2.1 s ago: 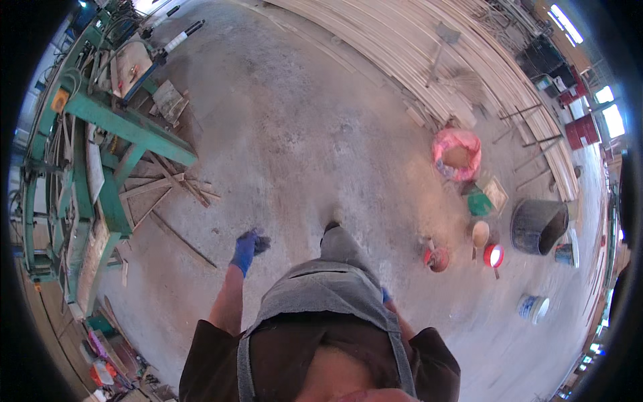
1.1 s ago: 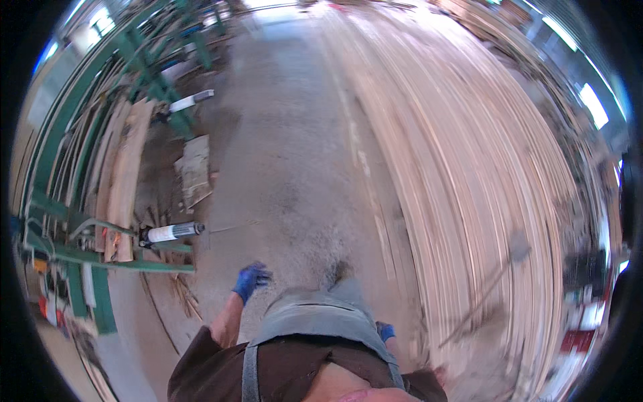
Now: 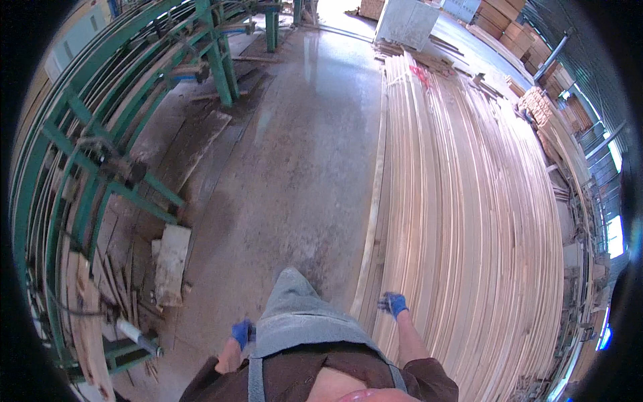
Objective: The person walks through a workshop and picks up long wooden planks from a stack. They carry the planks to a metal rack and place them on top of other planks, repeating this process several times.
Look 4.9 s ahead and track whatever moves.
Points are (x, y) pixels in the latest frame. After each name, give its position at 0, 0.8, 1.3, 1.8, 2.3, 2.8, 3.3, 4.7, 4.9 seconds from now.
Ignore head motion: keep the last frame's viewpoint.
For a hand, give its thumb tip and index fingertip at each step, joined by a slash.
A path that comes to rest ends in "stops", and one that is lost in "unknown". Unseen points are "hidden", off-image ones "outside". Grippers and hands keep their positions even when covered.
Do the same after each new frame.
left hand: (253, 318)/(258, 322) (295, 99)/(299, 104) (305, 72)/(309, 74) (325, 36)/(327, 38) (326, 22)/(328, 23) (339, 13)/(339, 15) outside stops
right hand: (386, 293)/(382, 294) (374, 143)/(371, 147) (370, 87)/(369, 89) (375, 48)/(373, 50) (369, 36)/(369, 38) (372, 20)/(371, 22) (370, 15)/(369, 17) (358, 1)/(357, 3) (359, 5)/(358, 7)

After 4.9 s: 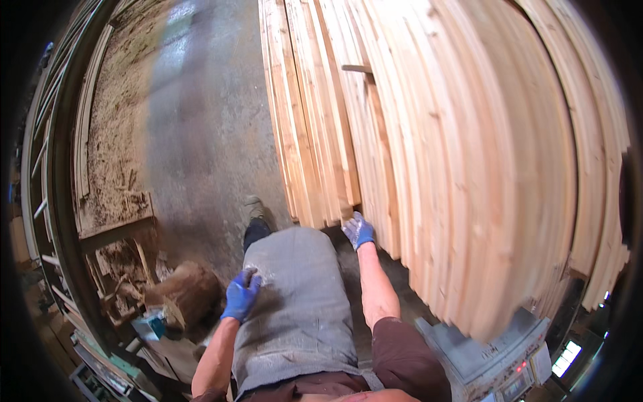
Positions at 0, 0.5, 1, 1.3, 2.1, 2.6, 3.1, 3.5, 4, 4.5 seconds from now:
long thin wooden plank: (336, 100) (336, 94) (311, 67) (270, 51) (143, 80) (128, 35) (100, 46) (122, 28) (133, 1) outside
left hand: (259, 278)/(256, 272) (247, 220)/(245, 214) (267, 206)/(263, 201) (282, 152)/(296, 162) (146, 341)/(156, 339) (95, 144)/(108, 141) (76, 190)/(77, 185) (68, 203)/(69, 200) (62, 153)/(64, 154) (68, 124)/(69, 127)
right hand: (362, 216)/(355, 212) (368, 208)/(361, 210) (338, 225)/(333, 226) (292, 240)/(289, 240) (158, 144)/(167, 155) (102, 184)/(111, 187) (121, 81)/(118, 94) (141, 24)/(132, 38) (145, 9)/(137, 21) outside/(131, 5)

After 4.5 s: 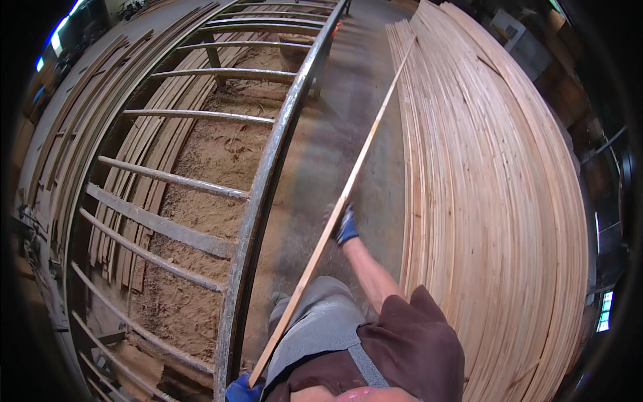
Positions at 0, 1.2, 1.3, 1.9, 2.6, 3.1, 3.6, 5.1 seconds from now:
long thin wooden plank: (353, 177) (278, 94) (271, 94) (234, 115) (218, 312) (226, 309) (205, 345) hidden
left hand: (258, 387)/(249, 380) (216, 379)/(204, 366) (212, 378)/(202, 367) (210, 347)/(185, 338) (215, 325)/(205, 324) (228, 329)/(216, 334) (235, 345)/(215, 350) outside
right hand: (351, 201)/(328, 205) (287, 137)/(262, 149) (279, 135)/(257, 147) (243, 137)/(251, 146) (252, 181)/(238, 178) (258, 183)/(249, 182) (223, 268)/(212, 264) outside

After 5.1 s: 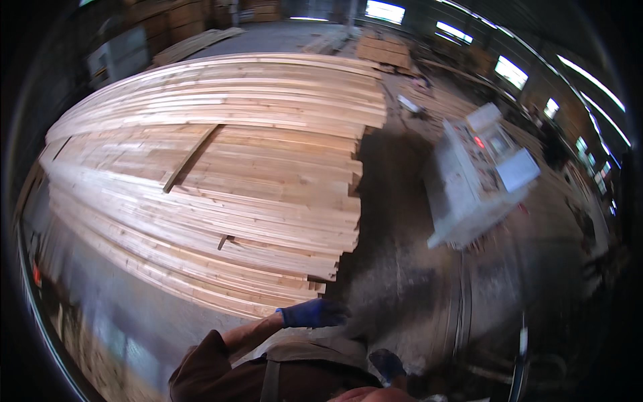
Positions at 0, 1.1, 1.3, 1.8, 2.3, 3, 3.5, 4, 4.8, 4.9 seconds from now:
bundle of long wooden planks: (226, 114) (226, 114) (226, 114) (226, 114) (256, 130) (243, 118) (242, 119) (233, 109) (211, 114) (213, 113)
left hand: (341, 322)/(349, 315) (376, 151)/(373, 153) (373, 138)/(374, 140) (364, 128)/(374, 133) (370, 126)/(379, 129) (351, 104)/(366, 112) (349, 110)/(363, 123) (344, 112)/(359, 121) stops
right hand: (372, 357)/(371, 356) (398, 141)/(395, 129) (396, 109)/(394, 96) (381, 100)/(382, 88) (387, 119)/(381, 97) (368, 105)/(358, 78) (363, 118)/(353, 88) (357, 116)/(350, 90) (358, 109)/(346, 92) (359, 110)/(346, 92)

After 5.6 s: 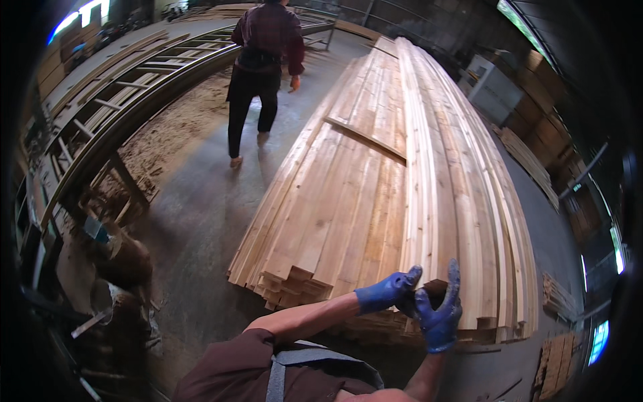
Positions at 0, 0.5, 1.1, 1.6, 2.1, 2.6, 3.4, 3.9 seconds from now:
bundle of long wooden planks: (422, 166) (424, 162) (428, 163) (421, 154) (402, 138) (405, 146) (409, 139) (411, 139)
left hand: (418, 266)/(419, 302) (418, 267)/(419, 301) (414, 263)/(404, 292) (403, 238)/(390, 270) (385, 217)/(401, 243) (382, 227)/(390, 252) (401, 205)/(394, 241) (398, 199)/(415, 229)
right hand: (422, 294)/(453, 264) (422, 295)/(453, 267) (415, 293)/(447, 267) (406, 268)/(441, 243) (421, 244)/(430, 227) (429, 225)/(411, 215) (442, 220)/(438, 200) (440, 210)/(436, 188)

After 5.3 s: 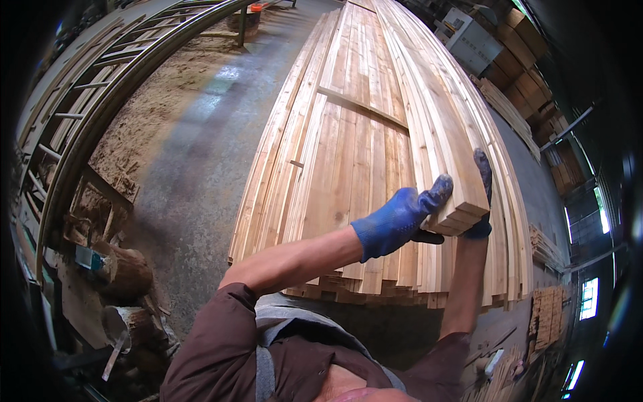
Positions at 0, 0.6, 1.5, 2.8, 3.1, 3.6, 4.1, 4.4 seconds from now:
bundle of long wooden planks: (430, 106) (297, 36) (142, 80) (86, 131) (86, 98) (91, 101) (92, 105) (87, 108)
left hand: (445, 175)/(451, 207) (274, 94)/(320, 133) (92, 166)/(120, 175) (68, 161)/(57, 158) (44, 178)/(38, 172) (43, 202)/(44, 205) (43, 198)/(46, 205) (49, 202)/(47, 209)
right hand: (478, 178)/(471, 152) (355, 75)/(320, 72) (118, 152)/(129, 151) (111, 110)/(107, 121) (76, 128)/(73, 142) (62, 158)/(61, 169) (62, 156)/(62, 164) (62, 149)/(64, 158)

